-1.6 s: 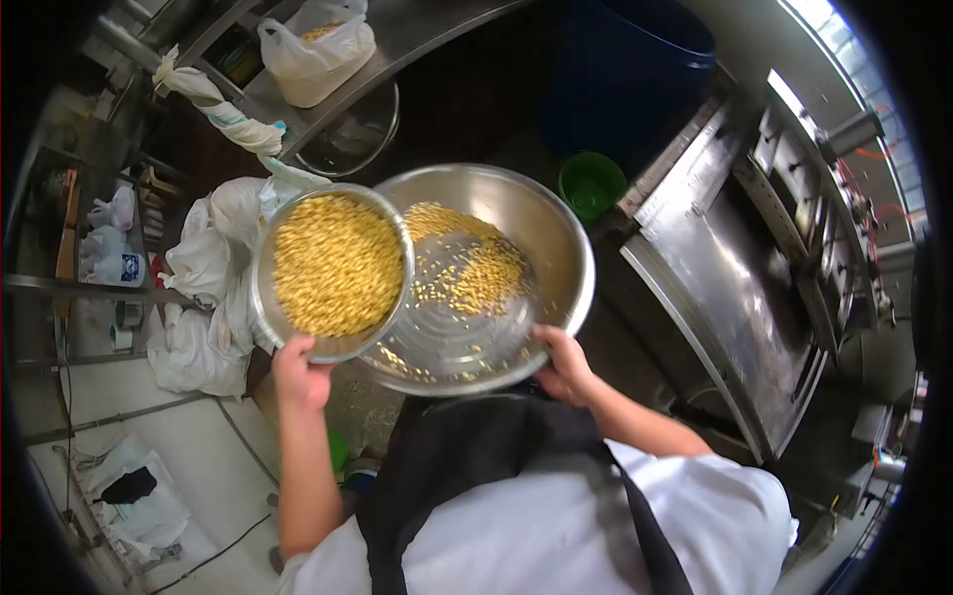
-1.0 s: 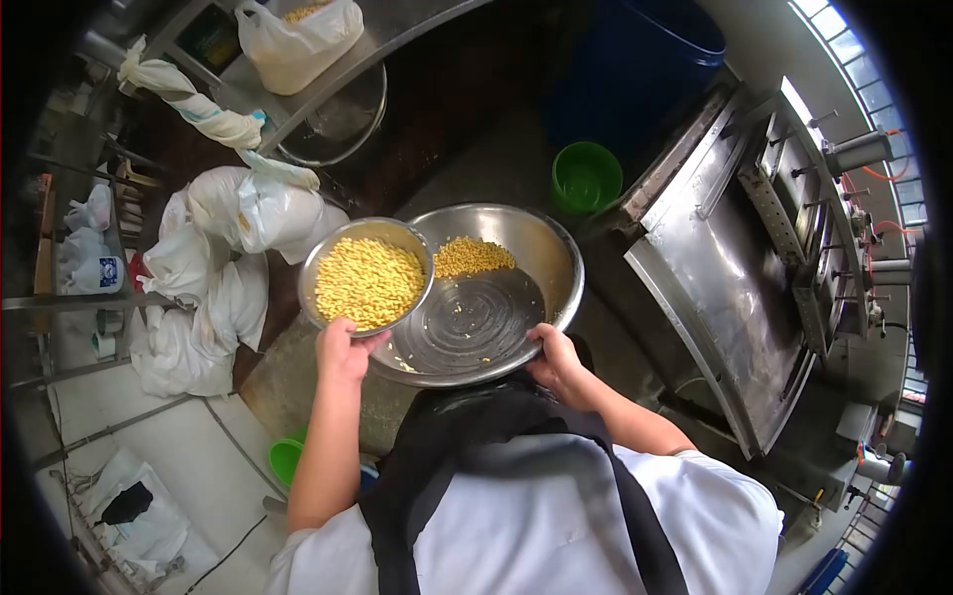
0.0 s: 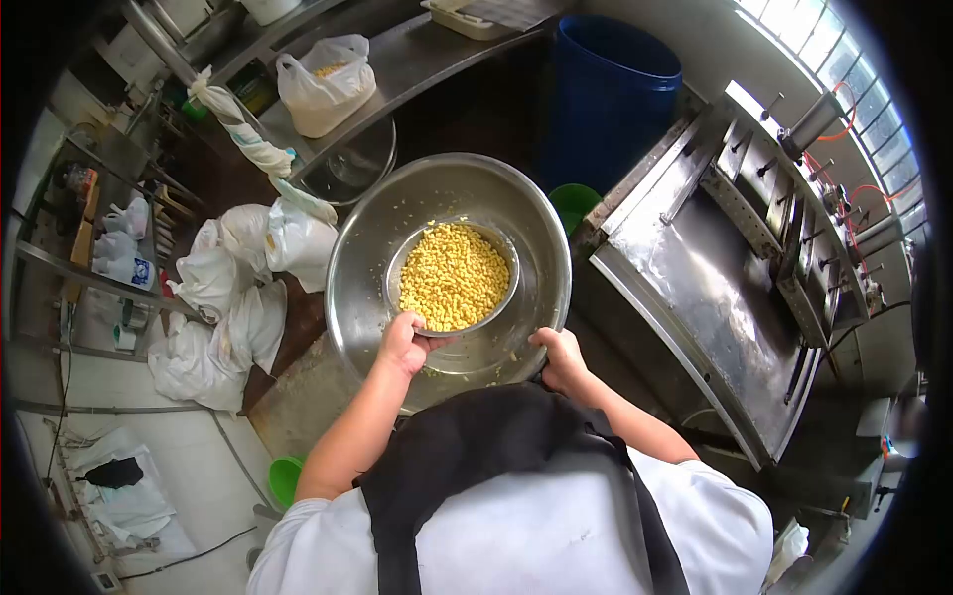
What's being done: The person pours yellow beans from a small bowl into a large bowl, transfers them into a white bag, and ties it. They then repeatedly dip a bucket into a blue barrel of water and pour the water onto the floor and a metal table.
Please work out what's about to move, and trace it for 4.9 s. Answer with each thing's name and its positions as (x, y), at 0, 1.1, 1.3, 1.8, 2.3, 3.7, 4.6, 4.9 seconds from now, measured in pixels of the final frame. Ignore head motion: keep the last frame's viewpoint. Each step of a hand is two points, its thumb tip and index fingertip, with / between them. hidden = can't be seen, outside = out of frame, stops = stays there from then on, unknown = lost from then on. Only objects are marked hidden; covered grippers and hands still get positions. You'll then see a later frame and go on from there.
small steel bowl: (451, 277) (380, 285) (377, 256) (393, 182) (410, 181) (404, 50) (284, 67) (296, 56)
large steel basin: (450, 275) (464, 290) (445, 228) (456, 200) (505, 189) hidden (437, 147) (437, 147)
white bag of yellow beans: (326, 85) (326, 85) (326, 85) (326, 85) (326, 85) (326, 85) (326, 85) (259, 64)
left hand: (422, 317)/(434, 300) (363, 308)/(371, 299) (359, 288)/(369, 277) (377, 228)/(381, 207) (371, 207)/(374, 200) (369, 66)/(372, 65) (246, 72)/(249, 73) (225, 75)/(231, 73)
right hand: (534, 334)/(528, 327) (497, 300)/(500, 302) (502, 272)/(501, 268) (566, 315)/(561, 301) (514, 198)/(516, 203) (431, 29)/(428, 37) (300, 54)/(307, 50) (315, 35)/(313, 32)

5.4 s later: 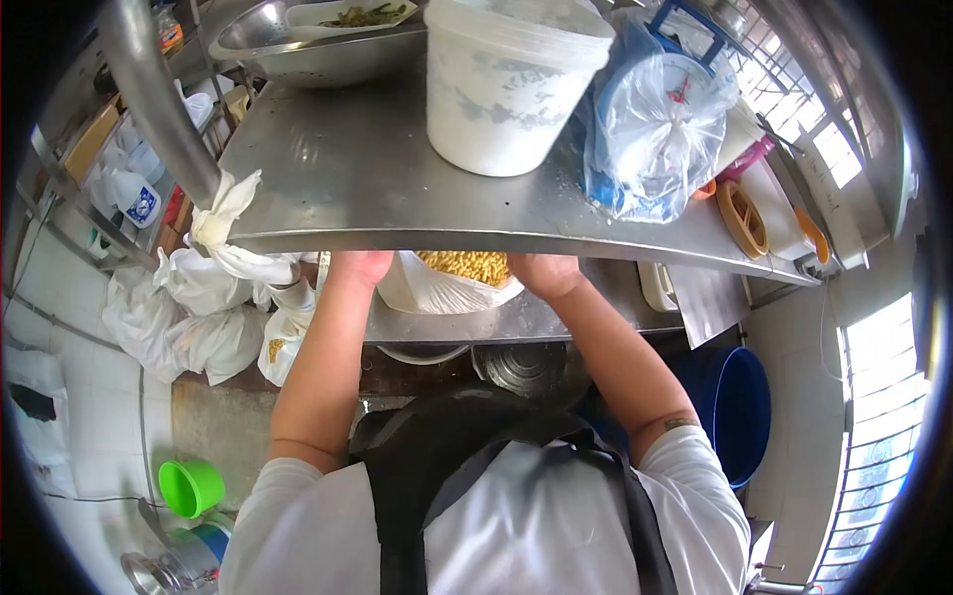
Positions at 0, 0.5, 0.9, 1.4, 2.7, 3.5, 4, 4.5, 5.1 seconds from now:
small steel bowl: (551, 268) (592, 272) (607, 399) (553, 374) hidden hidden hidden hidden hidden
white bag of yellow beans: (450, 281) (465, 284) (470, 280) (470, 280) (485, 310) (496, 308) (507, 302) (504, 299) (523, 292)
left hand: (364, 191)/(376, 182) (416, 227)/(410, 223) (397, 314)/(397, 316) (410, 295)/(387, 284) (535, 291)/(530, 283) (520, 265)/(521, 255) (530, 285)/(527, 267) (524, 313)/(517, 313) (530, 269)/(532, 267)
right hand: (515, 228)/(511, 215) (619, 273)/(629, 259) (631, 419)/(627, 411) (590, 294)/(588, 299) (521, 233)/(521, 209) (534, 250)/(528, 253) (527, 258)/(519, 258) (525, 276)/(518, 280) (556, 270)/(548, 281)

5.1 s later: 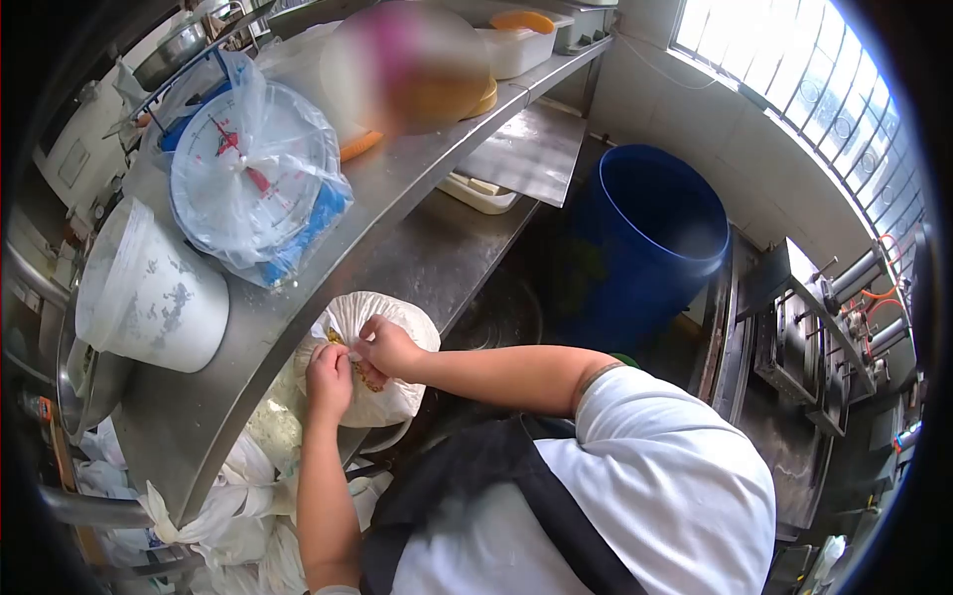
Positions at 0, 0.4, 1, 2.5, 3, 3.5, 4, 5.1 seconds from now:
white bag of yellow beans: (372, 357) (368, 361) (370, 360) (417, 264) stops
left hand: (343, 354)/(343, 350) (341, 355)/(341, 349) (325, 353)/(323, 351) outside outside outside unknown
right hand: (358, 334)/(364, 346) (351, 352)/(358, 350) (355, 349)/(356, 340) (342, 546)/(345, 532) (419, 560)/(409, 545) outside outside outside

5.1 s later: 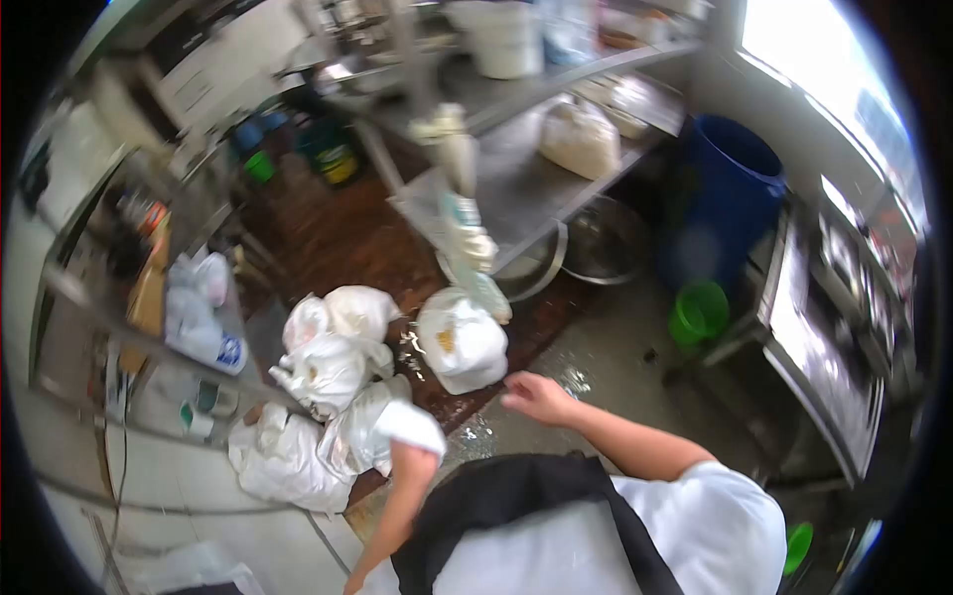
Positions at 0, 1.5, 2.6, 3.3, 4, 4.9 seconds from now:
white plastic carrier bag: (408, 427) (736, 229) (740, 209) (710, 204) (681, 205) (524, 160)
left hand: (434, 433)/(430, 422) (697, 233)/(695, 228) (704, 199)/(703, 203) (648, 155)/(657, 159) (646, 217)/(631, 208) (482, 167)/(476, 174)
right hand: (505, 397)/(509, 382) (742, 233)/(738, 229) (745, 218)/(744, 221) (742, 246)/(742, 253) (705, 233)/(694, 227) (595, 111)/(594, 111)

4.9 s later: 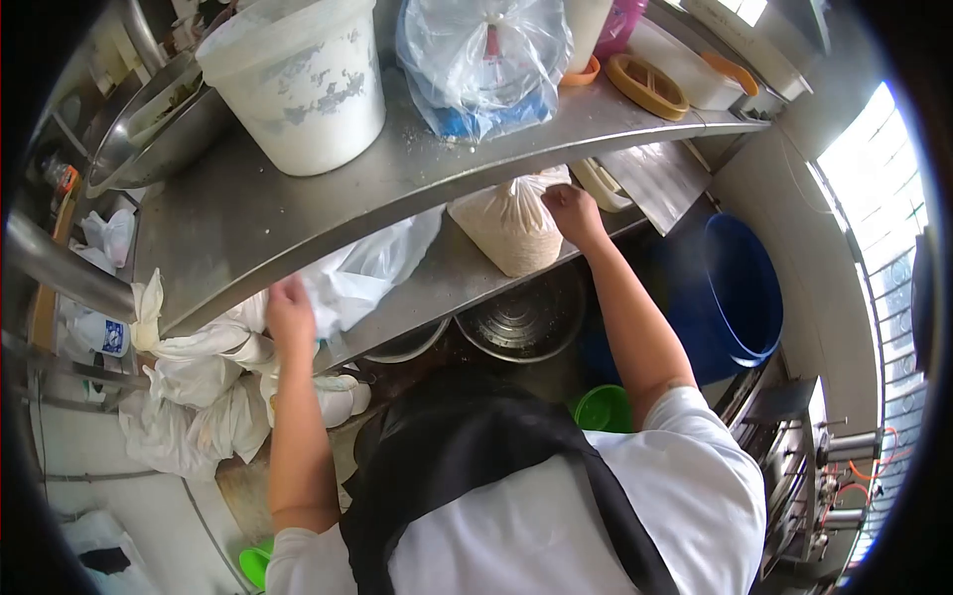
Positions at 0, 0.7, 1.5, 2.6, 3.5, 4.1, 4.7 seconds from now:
white bag of yellow beans: (511, 223) (525, 248) (413, 301) (423, 324) (430, 255) (432, 299) (442, 316)
white plastic carrier bag: (365, 271) (380, 308) (333, 315) (359, 314) (423, 288) (416, 301) (419, 303)
left hand: (296, 273)/(293, 274) (357, 292)/(323, 286) (367, 320)/(365, 316) (387, 395)/(389, 390) (347, 330)/(363, 319) (364, 290)/(387, 283) (400, 277)/(410, 275)
right hand: (546, 194)/(548, 189) (531, 196)/(529, 183) (376, 297)/(372, 288) (374, 316)/(373, 309) (397, 256)/(401, 247) (425, 232)/(415, 215) (513, 308)/(512, 312)

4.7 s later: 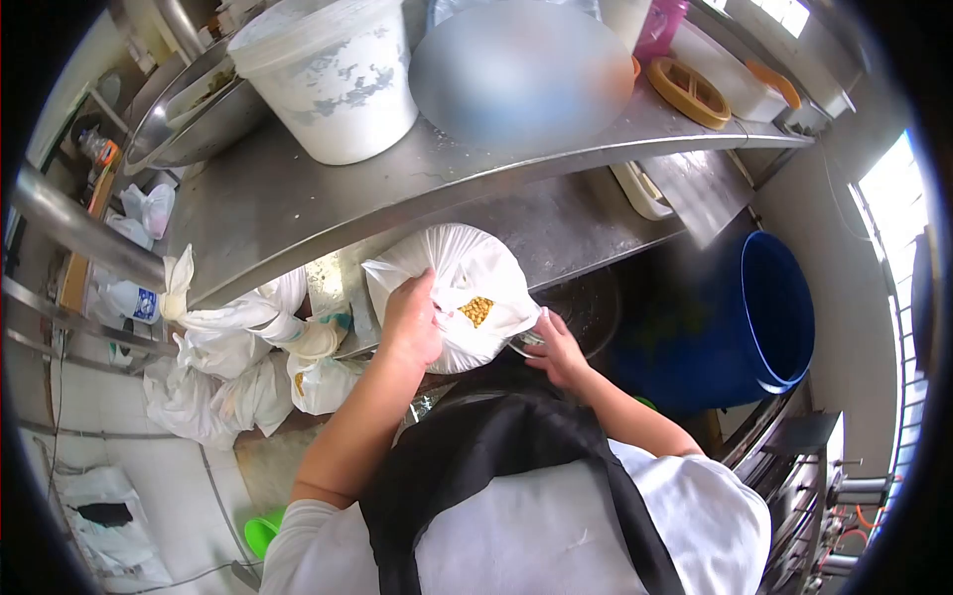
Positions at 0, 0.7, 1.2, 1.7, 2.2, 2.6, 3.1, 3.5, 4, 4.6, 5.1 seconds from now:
white plastic carrier bag: (451, 295) (357, 241) (371, 233) (374, 219) stops
white plastic water scoop: hidden hidden hidden hidden (715, 287) (715, 287) (722, 273) (722, 280) (724, 290) (791, 288) (713, 270)
left hand: (430, 267)/(440, 266) (308, 179)/(309, 181) (324, 185)/(319, 185) (561, 272)/(557, 271) (674, 269)/(670, 256) (662, 244)/(651, 222) (660, 245)/(657, 219) (654, 242)/(653, 217) (654, 243)/(654, 218) (673, 303)/(662, 294) (541, 254)/(531, 241)
right hand: (541, 308)/(540, 312) (441, 285)/(432, 286) (612, 437)/(613, 443) (647, 382)/(650, 392) (781, 276)/(780, 279) (728, 298)/(732, 305) (721, 270)/(724, 262) (674, 294)/(676, 293) (727, 271)/(723, 285) (805, 286)/(811, 271) (686, 233)/(694, 225)

